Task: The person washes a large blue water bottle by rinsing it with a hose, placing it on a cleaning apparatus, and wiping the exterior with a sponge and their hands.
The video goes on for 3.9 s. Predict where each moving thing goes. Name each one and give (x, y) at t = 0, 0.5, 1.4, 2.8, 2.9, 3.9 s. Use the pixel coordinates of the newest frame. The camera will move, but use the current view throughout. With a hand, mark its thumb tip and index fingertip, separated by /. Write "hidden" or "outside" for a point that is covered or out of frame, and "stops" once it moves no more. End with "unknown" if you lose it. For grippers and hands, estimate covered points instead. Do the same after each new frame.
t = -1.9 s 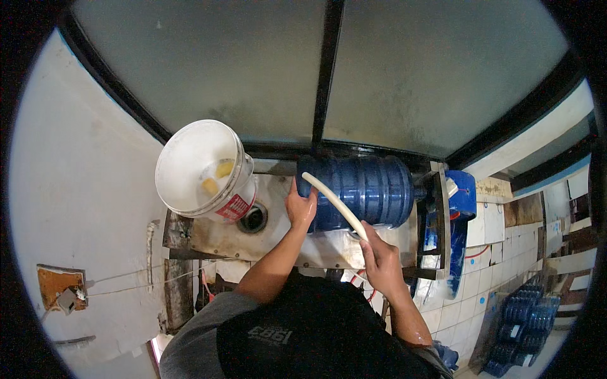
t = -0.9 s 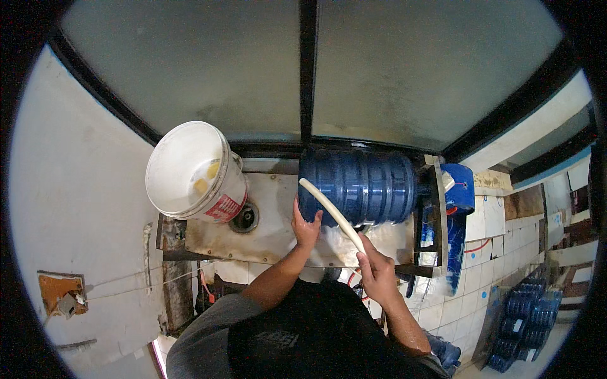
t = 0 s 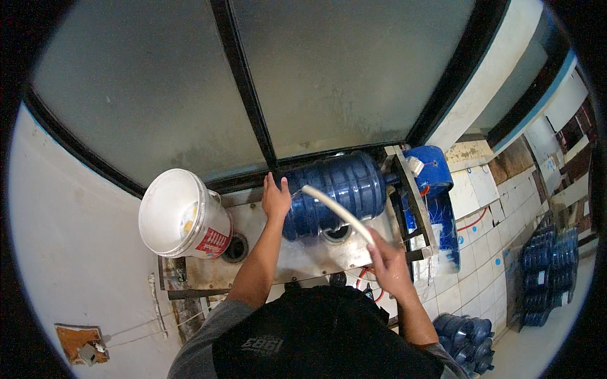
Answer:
white hose: (345, 214) (383, 203) (348, 228) (311, 239) (312, 237) (373, 219)
left hand: (284, 178)/(268, 172) (287, 178)/(270, 171) (289, 188)/(270, 178) (298, 214)/(281, 199) (302, 214)/(283, 198) (300, 225)/(277, 219)
right hand: (370, 247)/(370, 229) (397, 232)/(400, 218) (365, 258)/(366, 238) (338, 266)/(338, 245) (336, 269)/(337, 247) (395, 252)/(394, 233)

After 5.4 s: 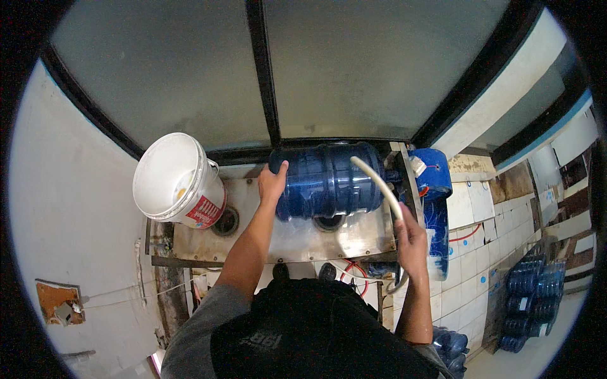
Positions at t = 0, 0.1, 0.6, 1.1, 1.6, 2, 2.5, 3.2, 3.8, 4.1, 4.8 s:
large blue water bottle: (330, 181) (325, 181) (310, 184) (315, 179) (317, 178) (326, 180) (317, 171) (326, 169) (312, 175) stops
white hose: (385, 189) (361, 192) (302, 215) (348, 208) (376, 197) (351, 209) (413, 232) (406, 235) (408, 209) (394, 208) (389, 206)
left hand: (287, 162)/(274, 165) (278, 161)/(262, 163) (268, 195)/(246, 187) (254, 199)/(263, 195) (276, 170)/(254, 164) (302, 174)/(291, 153) (376, 171)/(369, 188) (382, 160)/(368, 158) (368, 159)/(364, 143) (364, 166)/(367, 154) (360, 177)/(367, 168)
right hand: (401, 220)/(401, 205) (380, 225)/(381, 207) (328, 246)/(325, 222) (368, 239)/(369, 220) (388, 232)/(393, 213) (362, 248)/(369, 224) (409, 270)/(422, 252) (421, 279)/(421, 252) (415, 249)/(419, 228) (400, 248)/(404, 228) (399, 244)/(404, 224)

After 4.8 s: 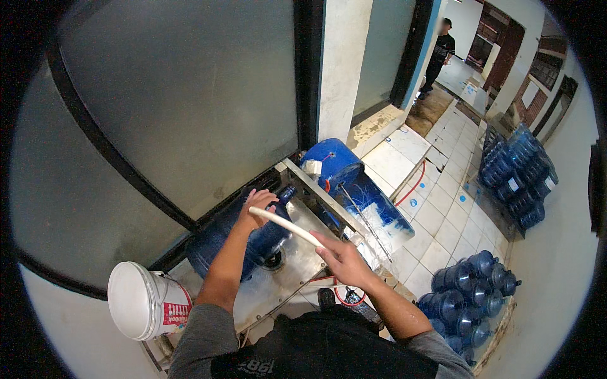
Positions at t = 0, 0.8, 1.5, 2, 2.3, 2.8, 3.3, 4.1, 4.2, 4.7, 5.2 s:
large blue water bottle: (239, 237) (244, 234) (245, 239) (244, 234) (256, 227) (248, 232) (246, 234) (254, 229) (250, 230) (239, 235) (243, 237)
white hose: (289, 226) (307, 201) (243, 251) (237, 269) (251, 249) (291, 201) (243, 260) (303, 207) (310, 195) (251, 237) (228, 272)
left hand: (274, 211)/(275, 200) (213, 239)/(198, 235) (211, 259)/(211, 259) (243, 268)/(212, 269) (224, 276)/(228, 270) (212, 242)/(203, 248) (216, 250)/(200, 254) (211, 261)/(220, 257) (205, 248)/(210, 247) (202, 244)/(193, 250) (231, 273)/(209, 276)
right hand: (319, 250)/(313, 231) (330, 220)/(324, 204) (277, 264)/(266, 248) (270, 283)/(258, 267) (286, 266)/(276, 250) (312, 217)/(309, 204) (278, 272)/(265, 255) (334, 224)/(330, 211) (337, 213)/(333, 201) (284, 252)/(275, 236) (263, 284)/(250, 267)

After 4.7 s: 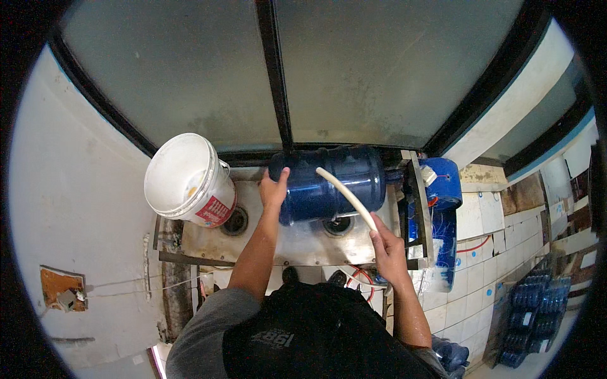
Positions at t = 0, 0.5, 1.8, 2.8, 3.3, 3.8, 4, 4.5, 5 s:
large blue water bottle: (328, 184) (334, 190) (340, 187) (335, 184) stops
white hose: (353, 199) (308, 215) (327, 206) (353, 212) (396, 237) (372, 209) (347, 198) (354, 202) (339, 183)
left hand: (288, 168)/(272, 167) (296, 212)/(272, 200) (301, 179)/(282, 157) (348, 180)/(359, 192) (406, 236)/(388, 259) (381, 203)/(369, 231) (361, 177)/(357, 206) (359, 169)/(363, 195) (321, 154)/(330, 165)
right hand: (373, 233)/(374, 213) (334, 249)/(333, 225) (355, 243)/(354, 221) (361, 249)/(361, 232) (364, 141)/(365, 140) (353, 151)/(354, 149) (355, 151)/(349, 151) (359, 144)/(351, 150) (352, 210)/(353, 198)

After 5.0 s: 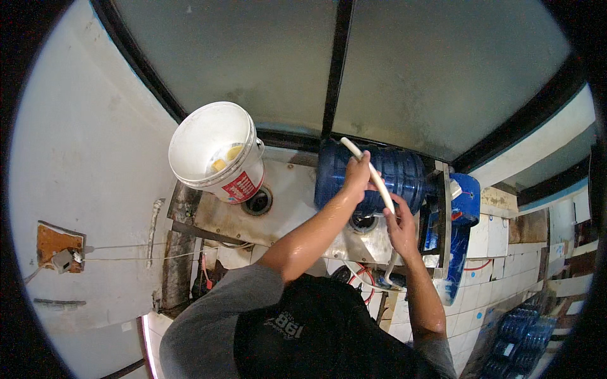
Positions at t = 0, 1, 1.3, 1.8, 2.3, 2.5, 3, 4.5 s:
large blue water bottle: (372, 178) (372, 183) (372, 186) (352, 179) (352, 185) (355, 182) (362, 181) (365, 185)
white hose: (377, 181) (367, 201) (401, 210) (439, 214) (446, 210) (439, 212) (410, 214) (421, 203)
left hand: (364, 148)/(369, 161) (327, 147)/(327, 154) (340, 177)/(318, 170) (311, 165)/(294, 160) (316, 216)/(292, 203) (319, 219)/(299, 206) (322, 155)/(302, 148) (324, 158)/(307, 145)
right hand: (387, 209)/(389, 198) (390, 233)/(394, 217) (417, 247)/(421, 234) (447, 244)/(449, 233) (455, 236)/(455, 227) (453, 242)/(451, 230) (427, 244)/(429, 226) (430, 237)/(433, 227)

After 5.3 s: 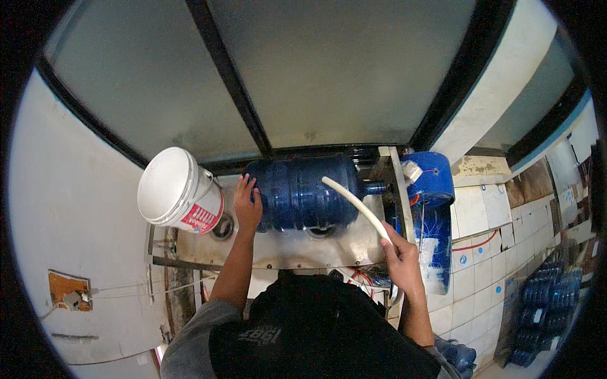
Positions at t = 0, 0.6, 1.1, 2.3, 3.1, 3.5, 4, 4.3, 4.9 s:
large blue water bottle: (304, 193) (294, 176) (292, 183) (249, 191) (245, 184) (244, 182) (239, 181) (242, 178) (231, 181)
white hose: (363, 209) (411, 210) (410, 208) (336, 186) (337, 194) (324, 193) (324, 185) (333, 188) (320, 196)
left hand: (259, 189)/(251, 176) (356, 177)/(356, 162) (365, 190)/(364, 181) (274, 173)/(266, 158) (268, 156)/(278, 156) (263, 152)/(274, 151) (261, 147)/(273, 145) (270, 144)/(281, 144) (258, 147)/(270, 148)
right hand: (382, 240)/(383, 227) (427, 250)/(429, 232) (430, 254)/(432, 234) (377, 244)/(379, 222) (383, 214)/(360, 209) (380, 308)/(383, 301) (368, 287)/(367, 286) (366, 280)/(366, 280) (356, 289)/(355, 288)

